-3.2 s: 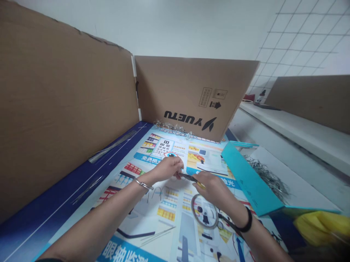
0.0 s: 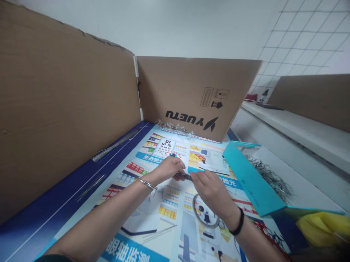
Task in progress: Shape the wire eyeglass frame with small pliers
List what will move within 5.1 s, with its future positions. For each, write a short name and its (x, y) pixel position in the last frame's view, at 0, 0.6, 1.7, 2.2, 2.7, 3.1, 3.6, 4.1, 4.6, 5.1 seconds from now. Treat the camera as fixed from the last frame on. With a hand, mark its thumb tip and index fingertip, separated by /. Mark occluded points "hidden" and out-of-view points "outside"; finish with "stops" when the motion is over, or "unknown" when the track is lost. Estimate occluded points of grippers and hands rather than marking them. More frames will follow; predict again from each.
small yellow-handled pliers: (191, 178) (193, 183) (195, 177) (194, 178) (197, 176) (195, 178) (194, 177) (200, 171) (200, 172) (199, 174)
left hand: (184, 166)/(185, 170) (186, 169)/(186, 176) (182, 165)/(183, 169) (182, 167)/(182, 169) (179, 165)/(177, 166) (185, 168)/(181, 168) (186, 165)/(183, 169) (171, 160)/(171, 163) (178, 161)/(178, 159) (178, 163)/(180, 162)
right hand: (197, 182)/(191, 175) (195, 186)/(192, 185) (195, 182)/(193, 177) (195, 183)/(192, 178) (194, 181)/(194, 179) (194, 183)/(192, 183) (194, 181)/(192, 182) (201, 175)/(200, 171) (201, 176)/(200, 174) (202, 178)/(201, 177)

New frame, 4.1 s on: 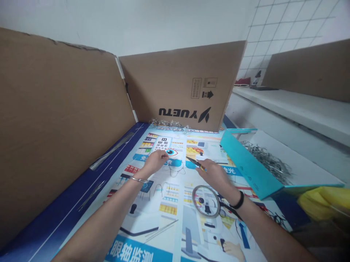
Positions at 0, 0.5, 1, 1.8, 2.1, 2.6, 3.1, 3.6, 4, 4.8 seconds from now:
small yellow-handled pliers: (197, 164) (197, 165) (197, 167) (198, 165) (198, 163) (199, 163) (203, 158) (204, 159) (201, 160) (200, 162)
thin wire eyeglass frame: (174, 169) (177, 168) (177, 169) (179, 170) (179, 169) (180, 168) (181, 163) (187, 171) (186, 170) (184, 168)
left hand: (168, 158)/(168, 160) (174, 157)/(175, 155) (176, 160)/(177, 158) (178, 161)/(176, 160) (179, 159)/(178, 160) (181, 156)/(178, 159) (179, 153)/(179, 154) (188, 162)/(186, 164) (187, 163)/(188, 162) (185, 160)/(186, 161)
right hand: (198, 168)/(197, 164) (199, 169)/(198, 166) (200, 171)/(199, 169) (200, 169)/(199, 166) (200, 168)/(199, 163) (200, 167)/(199, 163) (202, 163)/(201, 158) (202, 162)/(200, 160) (202, 164)/(200, 161) (203, 165)/(201, 162)

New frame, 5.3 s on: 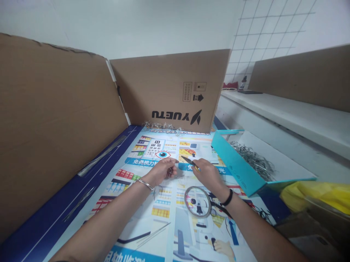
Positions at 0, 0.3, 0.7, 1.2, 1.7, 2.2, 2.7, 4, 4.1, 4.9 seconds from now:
thin wire eyeglass frame: (177, 170) (178, 171) (180, 173) (180, 175) (180, 176) (180, 176) (179, 178) (177, 179) stops

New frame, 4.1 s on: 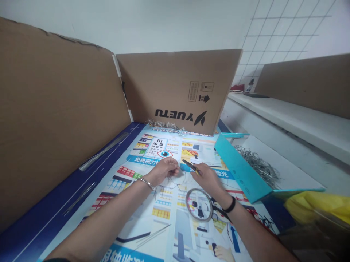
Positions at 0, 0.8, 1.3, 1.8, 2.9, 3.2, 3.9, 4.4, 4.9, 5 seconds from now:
right hand: (193, 171)/(192, 168) (194, 174)/(192, 170) (194, 174)/(192, 171) (194, 174)/(192, 171) (194, 174)/(192, 173) stops

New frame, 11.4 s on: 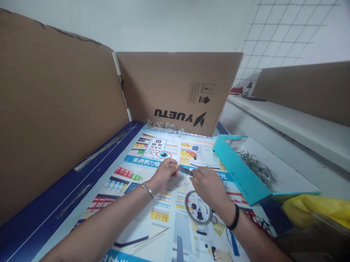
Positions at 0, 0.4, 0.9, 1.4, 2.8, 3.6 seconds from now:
small yellow-handled pliers: (191, 173) (191, 173) (191, 174) (201, 171) (194, 176) (193, 176)
right hand: (192, 178)/(193, 176) (192, 178)/(193, 176) (192, 179)/(193, 178) (201, 175)/(200, 172) (199, 180)/(197, 181) (198, 181)/(196, 180)

